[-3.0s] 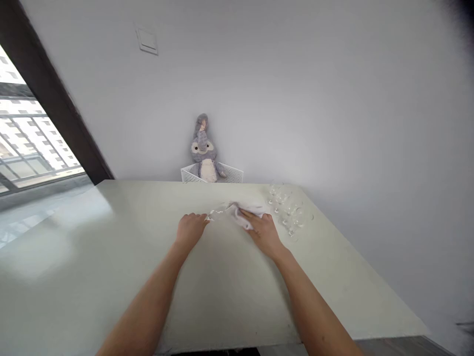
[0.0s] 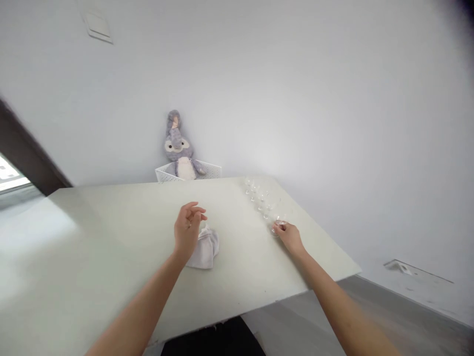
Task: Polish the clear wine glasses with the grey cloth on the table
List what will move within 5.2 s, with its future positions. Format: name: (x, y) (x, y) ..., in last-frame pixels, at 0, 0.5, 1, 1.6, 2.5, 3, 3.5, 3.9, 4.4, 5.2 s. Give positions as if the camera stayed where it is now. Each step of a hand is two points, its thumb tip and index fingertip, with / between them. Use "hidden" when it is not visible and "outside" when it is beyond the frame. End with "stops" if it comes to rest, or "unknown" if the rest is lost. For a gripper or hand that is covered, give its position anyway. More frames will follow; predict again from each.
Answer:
grey cloth: (204, 249) (205, 247) (223, 236) (230, 246) (218, 190) (137, 210) (149, 231) (233, 214) (189, 250) (234, 273)
left hand: (198, 213)/(197, 206) (194, 258)/(192, 251) (198, 227)/(202, 219) (199, 250)/(199, 236) unknown
right hand: (275, 226)/(276, 229) (236, 254)/(225, 252) (245, 240)/(236, 235) (239, 273)/(232, 254) (199, 196)/(209, 189) (112, 231)/(125, 212) (133, 259)/(136, 238) (219, 234)/(221, 220) (171, 298)/(173, 265) (273, 248)/(267, 250)

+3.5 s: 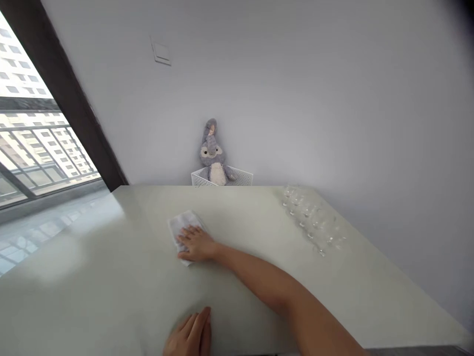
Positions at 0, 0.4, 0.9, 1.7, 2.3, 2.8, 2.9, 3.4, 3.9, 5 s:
grey cloth: (185, 230) (270, 232) (224, 272) (302, 307) (275, 294) stops
clear wine glass: (332, 240) (332, 240) (332, 240) (332, 240) (331, 236) (274, 225) (247, 215) (196, 204) (188, 206) (188, 206)
clear wine glass: hidden hidden hidden (323, 228) (312, 220) (240, 208) (212, 203) (185, 197) stops
clear wine glass: hidden hidden hidden hidden hidden (305, 212) (305, 212) (305, 212) (305, 212) (225, 216)
left hand: (208, 322)/(212, 310) (208, 321)/(210, 311) (198, 322)/(201, 310) (277, 304)/(280, 292) (317, 238)/(313, 228) (242, 220)/(243, 215) (217, 214)/(217, 209) (188, 211)/(188, 202) (186, 219)/(182, 211) (179, 232)/(175, 221)
right hand: (178, 257)/(178, 237) (258, 247)/(258, 231) (214, 308)/(213, 271) (331, 277)/(321, 278) (321, 247)/(316, 243) (267, 236)/(265, 236) (243, 228)/(242, 228) (194, 215)/(193, 215) (265, 234)/(262, 228) (225, 232)/(222, 226)

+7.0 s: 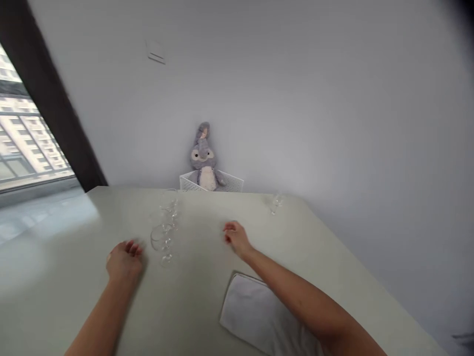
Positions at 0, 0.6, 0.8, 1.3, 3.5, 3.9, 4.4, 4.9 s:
grey cloth: (263, 318) (263, 318) (263, 318) (263, 318) (301, 225) (231, 275) (335, 275) (285, 265)
clear wine glass: (276, 203) (270, 205) (252, 210) (201, 241) (159, 262) (159, 262) (159, 262) (189, 266)
left hand: (129, 244)/(122, 244) (114, 240)/(115, 239) (160, 240)/(127, 232) (168, 241)/(137, 226) (132, 311)/(122, 302) (146, 295)/(152, 282) (150, 279)/(158, 263) (178, 268)/(185, 268)
right hand: (226, 231)/(226, 226) (263, 210)/(266, 209) (246, 217)/(247, 215) (196, 257)/(194, 255) (297, 227)/(297, 222) (234, 298)/(223, 277) (337, 294)/(331, 276) (270, 253)/(266, 253)

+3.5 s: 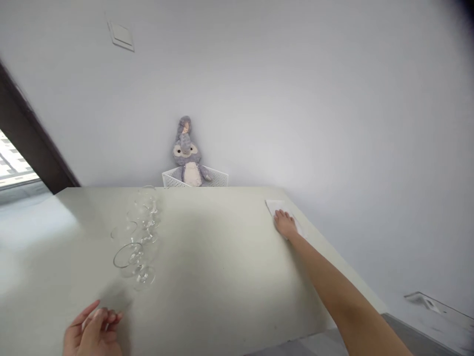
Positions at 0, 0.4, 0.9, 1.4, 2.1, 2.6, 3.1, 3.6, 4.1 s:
grey cloth: (280, 214) (209, 265) (306, 255) (262, 251) (224, 234) (225, 253) (225, 255) stops
clear wine glass: (133, 262) (133, 262) (133, 262) (164, 261) (219, 218) (220, 230) (220, 231) (219, 235) (220, 234)
left hand: (107, 310)/(97, 303) (121, 293)/(128, 280) (127, 278)/(135, 262) (154, 264)/(161, 263) (219, 217)/(216, 210) (224, 236)/(224, 222) (221, 231)/(223, 222) stops
right hand: (276, 216)/(276, 211) (212, 286)/(203, 268) (307, 271)/(303, 256) (249, 241)/(246, 242) (227, 231)/(221, 221) (228, 239)/(222, 234) (224, 245)/(220, 245) (222, 250)/(222, 248) (220, 251)/(218, 245)

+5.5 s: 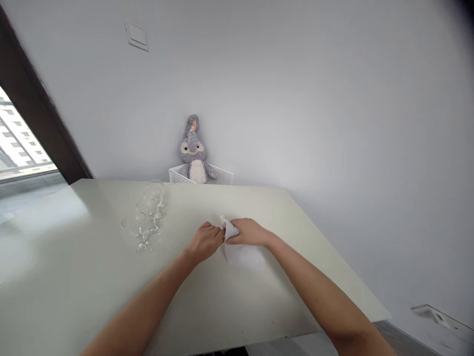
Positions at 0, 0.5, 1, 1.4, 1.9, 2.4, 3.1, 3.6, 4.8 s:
grey cloth: (238, 245) (234, 225) (235, 230) (233, 258) (240, 236) (245, 232) (227, 273) (227, 273) (197, 277)
clear wine glass: (228, 231) (233, 224) (246, 215) (225, 229) (229, 215) (221, 216) (221, 221) (270, 200) (271, 195)
left hand: (221, 235)/(222, 238) (220, 233)/(223, 228) (230, 238)/(233, 235) (224, 220)/(227, 215) (239, 216)/(227, 205) (230, 221)/(215, 204) (234, 228)/(215, 210) (223, 241)/(220, 227) (153, 245)/(151, 248)
right hand: (230, 243)/(229, 233) (246, 214)/(240, 215) (239, 223)/(238, 222) (227, 241)/(218, 244) (235, 231)/(232, 230) (240, 228)/(235, 229) (231, 233)/(234, 224) (265, 204)/(263, 207) (197, 310)/(201, 281)

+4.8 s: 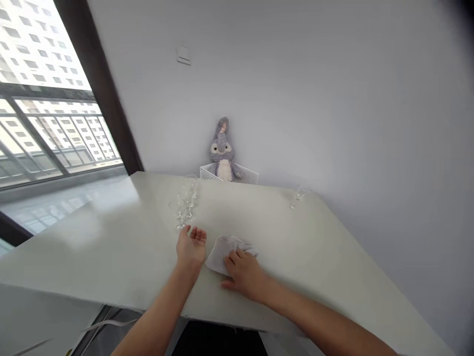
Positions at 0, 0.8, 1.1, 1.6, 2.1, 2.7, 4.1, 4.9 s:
grey cloth: (228, 253) (248, 233) (250, 233) (275, 227) (286, 231) (270, 238) (305, 240) (279, 236)
clear wine glass: (182, 217) (178, 215) (195, 211) (225, 204) (245, 213) (253, 219) (274, 239) (263, 236)
left hand: (190, 226)/(189, 228) (168, 216)/(176, 219) (186, 210)/(192, 213) (217, 200)/(220, 200) (247, 217)/(242, 208) (256, 228)/(257, 213) (259, 240)/(255, 239) (255, 235)/(248, 243)
right hand: (223, 286)/(226, 264) (249, 230)/(251, 238) (247, 231)/(249, 239) (278, 216)/(270, 215) (269, 233)/(266, 229) (265, 224)/(260, 226) (281, 255)/(278, 255) (265, 242)/(262, 236)

